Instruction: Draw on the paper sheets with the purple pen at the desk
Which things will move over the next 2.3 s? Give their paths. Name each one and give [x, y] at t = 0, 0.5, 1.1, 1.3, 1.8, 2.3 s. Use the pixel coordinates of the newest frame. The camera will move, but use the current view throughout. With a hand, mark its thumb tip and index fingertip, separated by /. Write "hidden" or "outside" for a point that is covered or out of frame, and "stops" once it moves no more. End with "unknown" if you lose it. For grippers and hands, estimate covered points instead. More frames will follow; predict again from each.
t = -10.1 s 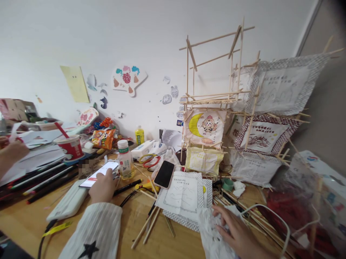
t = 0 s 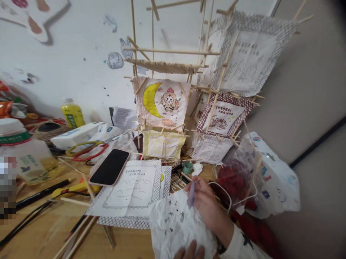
purple pen: [192, 193] [204, 209] [201, 214] [199, 213] [198, 215] [198, 216]
right hand: [193, 186]/[193, 182] [188, 200]/[177, 207] [178, 215]/[181, 217] [177, 218]/[184, 222] [173, 222]/[182, 228] [176, 219]/[184, 227]

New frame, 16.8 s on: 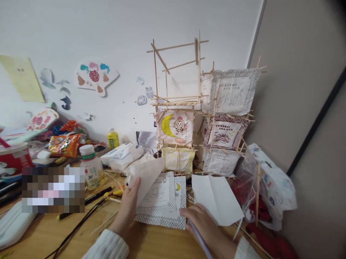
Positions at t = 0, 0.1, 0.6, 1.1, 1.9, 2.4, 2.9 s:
purple pen: [200, 239] [199, 239] [199, 234] [197, 231] [215, 223] [217, 223] [239, 202]
crumpled white tissue with ink marks: [145, 174] [146, 174] [149, 178] [146, 183] [148, 192] [134, 182] [138, 179]
bordered paper sheet with line drawing: [159, 196] [159, 196] [159, 196] [159, 196] [180, 198] [183, 204] [206, 197]
left hand: [139, 179]/[144, 178] [138, 179]/[142, 177] [139, 178]/[139, 176] [167, 213]/[170, 198] [183, 229]/[192, 214] [150, 195]/[153, 189] [136, 189]/[137, 183]
right hand: [192, 225]/[180, 216] [192, 225]/[180, 216] [194, 222]/[181, 215] [193, 223]/[181, 214] [199, 202]/[192, 192] [207, 197]/[203, 195] [230, 185]/[228, 183]

